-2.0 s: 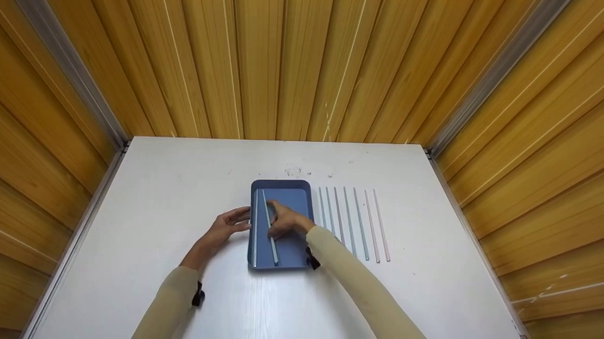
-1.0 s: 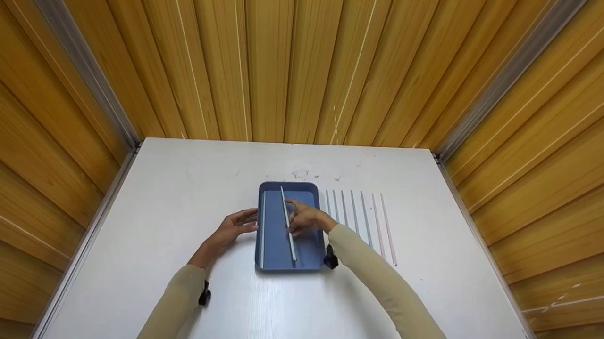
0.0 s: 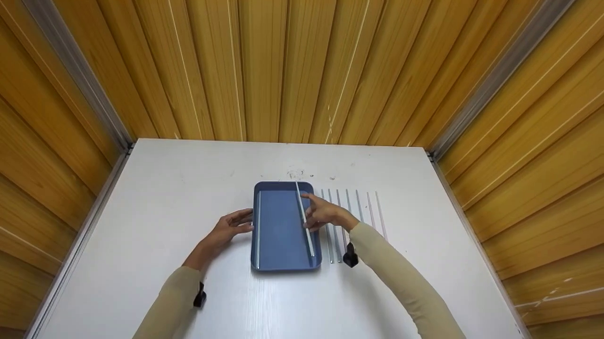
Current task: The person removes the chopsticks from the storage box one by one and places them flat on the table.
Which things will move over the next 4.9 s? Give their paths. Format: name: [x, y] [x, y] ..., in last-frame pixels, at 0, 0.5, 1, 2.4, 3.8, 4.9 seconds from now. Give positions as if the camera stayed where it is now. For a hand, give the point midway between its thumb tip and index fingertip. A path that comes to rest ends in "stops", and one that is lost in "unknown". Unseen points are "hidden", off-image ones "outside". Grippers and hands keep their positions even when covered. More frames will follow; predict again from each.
pale green chopstick: [305, 218] [318, 218] [340, 216] [393, 225] stops
right hand: [308, 213] [320, 210] [344, 211] [398, 221] [393, 217] [337, 204]

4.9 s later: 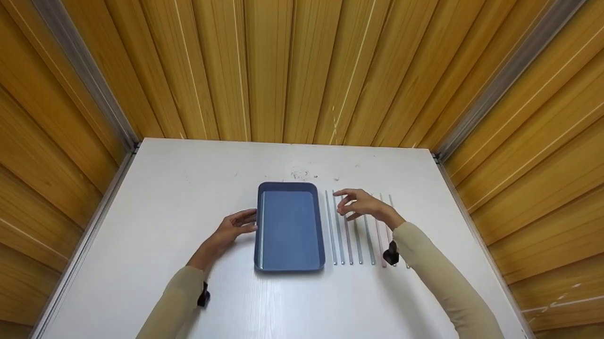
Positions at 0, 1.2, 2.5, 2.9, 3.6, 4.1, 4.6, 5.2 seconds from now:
pale green chopstick: [262, 230] [262, 230] [265, 231] [269, 231] [272, 231] [278, 229] [291, 223] [312, 217]
right hand: [341, 206] [279, 219] [268, 223] [271, 225] [274, 228] [280, 227] [293, 218] [314, 211]

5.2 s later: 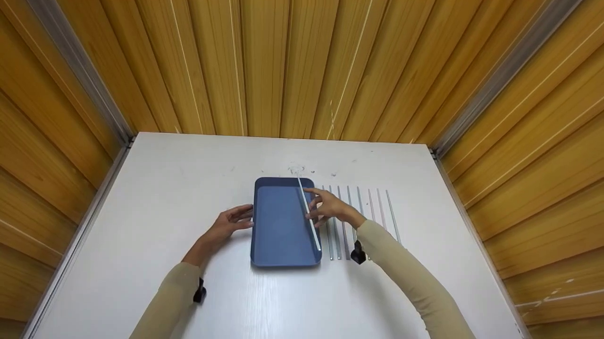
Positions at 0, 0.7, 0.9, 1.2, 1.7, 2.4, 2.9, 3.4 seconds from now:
pale green chopstick: [309, 213] [337, 210] [344, 209] [361, 210] [383, 218] [407, 223] stops
right hand: [310, 206] [340, 203] [347, 203] [363, 204] [386, 213] [410, 218] [411, 222] [410, 224]

